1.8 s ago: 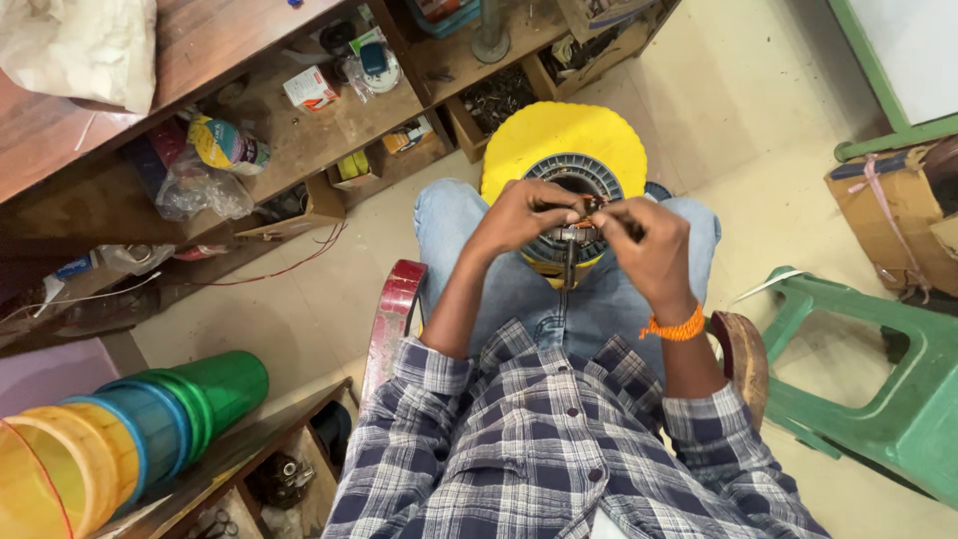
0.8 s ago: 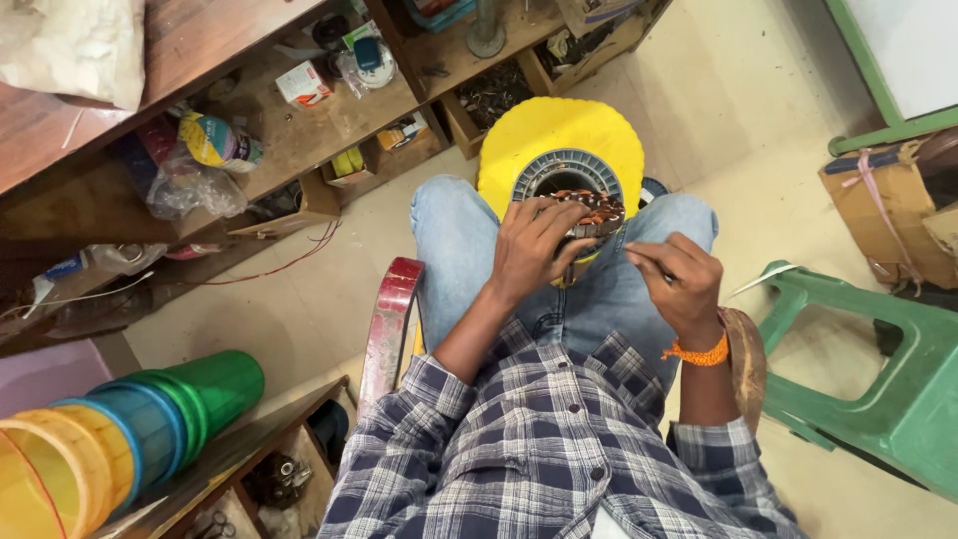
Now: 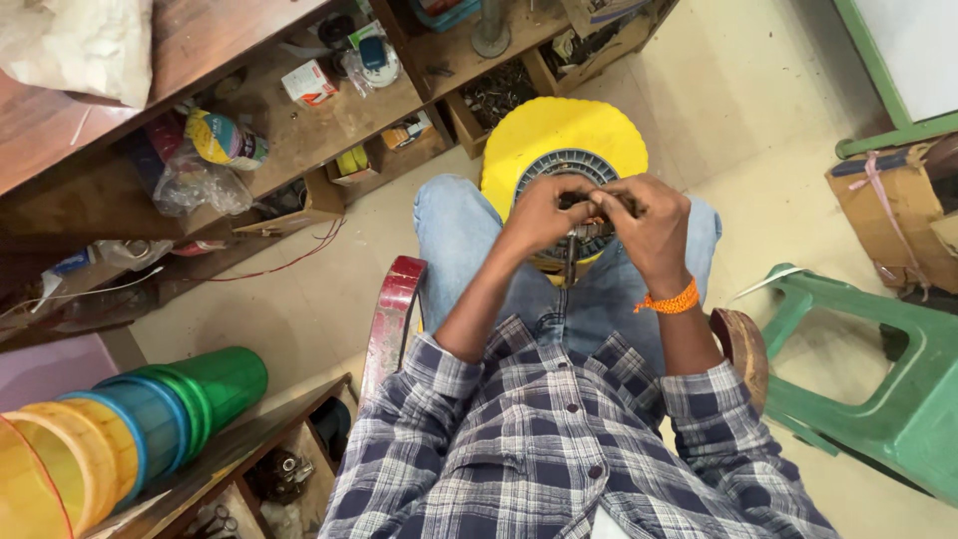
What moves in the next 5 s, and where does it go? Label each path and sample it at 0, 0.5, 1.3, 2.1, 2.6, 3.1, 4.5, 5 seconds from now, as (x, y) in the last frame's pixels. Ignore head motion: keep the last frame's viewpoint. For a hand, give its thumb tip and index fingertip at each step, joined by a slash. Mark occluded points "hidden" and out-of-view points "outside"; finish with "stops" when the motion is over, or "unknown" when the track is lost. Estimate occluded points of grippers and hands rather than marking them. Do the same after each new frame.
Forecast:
thin copper wire: (590, 198) (572, 244) (626, 248) (592, 210) (569, 255) (616, 230) (567, 258) (621, 231)
left hand: (600, 206)/(601, 197) (568, 219)/(575, 211) (594, 247)/(594, 209) (584, 214)/(592, 205) (573, 221)/(581, 211) (593, 246)/(591, 206) (574, 221)/(582, 213) (589, 243)/(577, 210)
right hand: (597, 193)/(607, 187) (577, 251)/(583, 250) (639, 257)/(641, 250) (599, 210)/(610, 204) (573, 264)/(577, 262) (628, 236)/(630, 227) (572, 269)/(576, 266) (631, 237)/(637, 230)

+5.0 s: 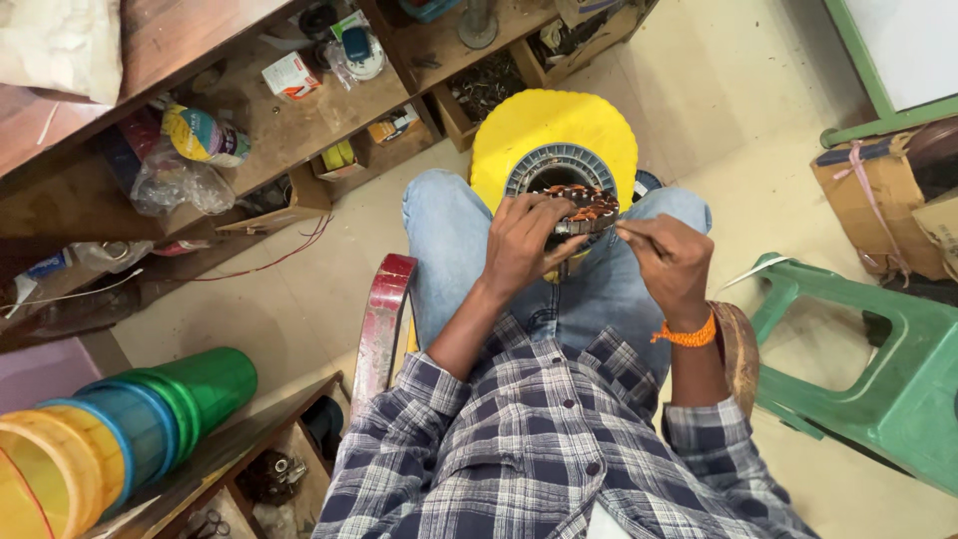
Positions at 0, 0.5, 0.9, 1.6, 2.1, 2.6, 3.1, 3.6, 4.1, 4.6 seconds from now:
thin copper wire: (612, 225) (582, 192) (575, 218) (598, 254) (584, 196) (574, 226) (570, 256) (603, 217) (583, 173) (574, 240)
left hand: (581, 237)/(568, 205) (592, 217)/(563, 207) (568, 212)/(575, 203) (583, 245)/(589, 205) (593, 240)/(580, 198) (558, 220)/(568, 207) (569, 243)/(569, 208) (577, 240)/(579, 204) (592, 190)/(584, 163) (567, 215)/(573, 206)
right hand: (622, 231)/(628, 224) (590, 188)/(595, 184) (588, 221)/(594, 215) (609, 257)/(608, 249) (592, 195)/(598, 189) (581, 228)/(588, 223) (576, 256)/(572, 253) (616, 218)/(618, 212) (591, 173)/(602, 166) (581, 247)/(589, 244)

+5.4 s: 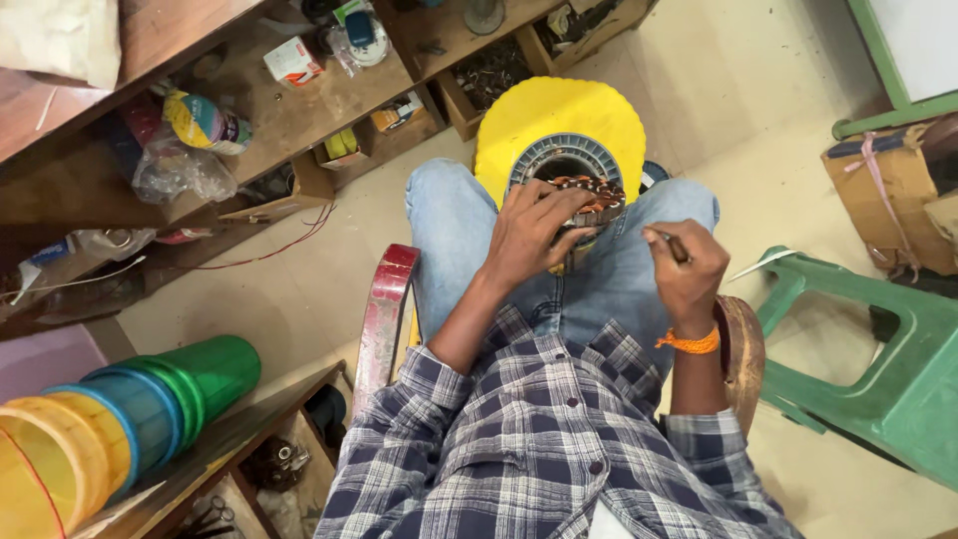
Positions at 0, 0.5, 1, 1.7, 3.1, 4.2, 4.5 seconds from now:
thin copper wire: (639, 231) (585, 176) (573, 218) (623, 234) (567, 230) (594, 188) (586, 175)
left hand: (591, 235)/(591, 195) (598, 221)/(581, 180) (562, 211)/(570, 200) (584, 234)/(575, 199) (566, 204)/(574, 193) (586, 227)/(582, 190) (595, 198)/(585, 172)
right hand: (648, 231)/(653, 227) (588, 174)/(598, 169) (582, 225)/(587, 215) (634, 235)/(635, 230) (572, 237)/(581, 235) (601, 188)/(604, 182) (591, 176)/(604, 168)

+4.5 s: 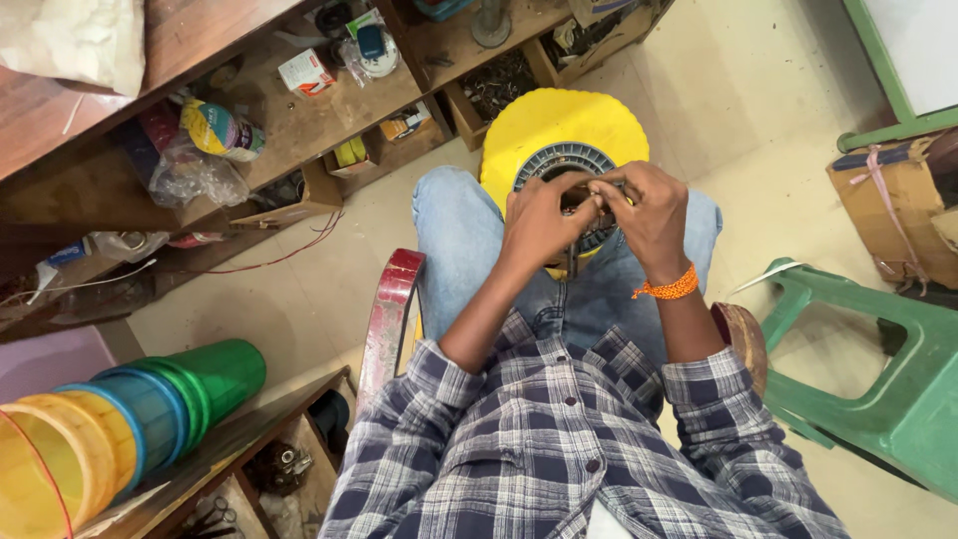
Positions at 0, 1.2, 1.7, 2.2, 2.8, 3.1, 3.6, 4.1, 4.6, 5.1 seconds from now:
thin copper wire: (590, 184) (633, 231) (592, 182) (577, 221) (574, 249) (620, 251) (603, 200) (587, 185) (569, 251) (630, 247)
left hand: (598, 207)/(588, 181) (589, 240)/(589, 200) (601, 213)/(588, 184) (566, 211)/(574, 201) (578, 219)/(587, 204) (599, 242)/(602, 202) (594, 239)/(595, 195) (597, 201)/(596, 184) (569, 213)/(578, 203) (598, 242)/(596, 201)
right hand: (594, 184)/(608, 177) (640, 236)/(644, 229) (595, 181)/(606, 176) (583, 227)/(591, 222) (580, 258)/(584, 255) (628, 254)/(629, 247) (610, 200)/(616, 191) (591, 186)/(604, 184) (575, 259)/(579, 257) (639, 252)/(641, 244)

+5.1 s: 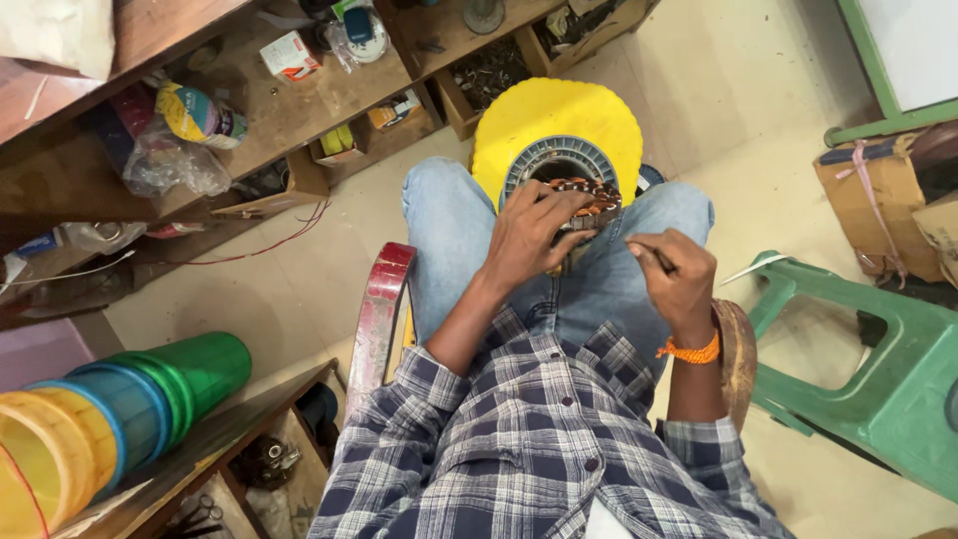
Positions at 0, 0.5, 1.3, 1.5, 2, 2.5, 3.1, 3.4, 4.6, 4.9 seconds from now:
thin copper wire: (623, 241) (588, 182) (571, 246) (599, 256) (605, 202) (584, 178) (565, 236) (594, 255) (574, 206) (564, 238)
left hand: (591, 236)/(590, 195) (602, 228)/(583, 181) (567, 215)/(572, 206) (573, 243)/(577, 202) (588, 233)/(583, 194) (593, 191)/(590, 171) (561, 209)/(568, 199) (578, 244)/(586, 203) (562, 201)/(570, 191) (561, 207)/(569, 199)
right hand: (632, 246)/(634, 238) (592, 180)/(601, 173) (575, 252)/(579, 252) (604, 256)/(604, 252) (617, 203)/(618, 195) (591, 176)/(606, 172) (570, 243)/(577, 243) (600, 258)/(595, 250) (579, 207)/(592, 204) (570, 243)/(570, 241)

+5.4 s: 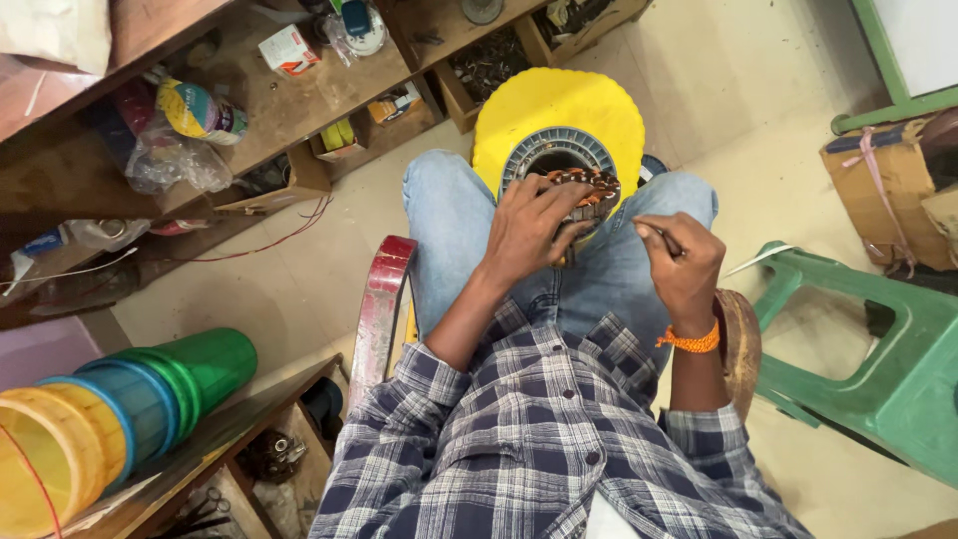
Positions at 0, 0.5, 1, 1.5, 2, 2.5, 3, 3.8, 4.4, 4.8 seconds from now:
thin copper wire: (630, 222) (591, 164) (569, 220) (607, 243) (588, 179) (578, 179) (574, 222) (597, 241) (583, 170) (583, 184)
left hand: (584, 228)/(589, 184) (602, 219)/(584, 178) (561, 207)/(567, 196) (589, 233)/(589, 190) (588, 225)/(583, 183) (580, 189)/(584, 177) (560, 205)/(566, 194) (580, 233)/(591, 188) (596, 216)/(578, 173) (578, 191)/(585, 180)
right hand: (640, 227)/(641, 220) (595, 162)/(602, 157) (574, 224)/(583, 220) (612, 244)/(610, 237) (598, 180)/(601, 173) (584, 179)/(597, 175) (584, 225)/(591, 221) (605, 242)/(606, 235) (585, 169)/(590, 163) (591, 178)/(601, 178)

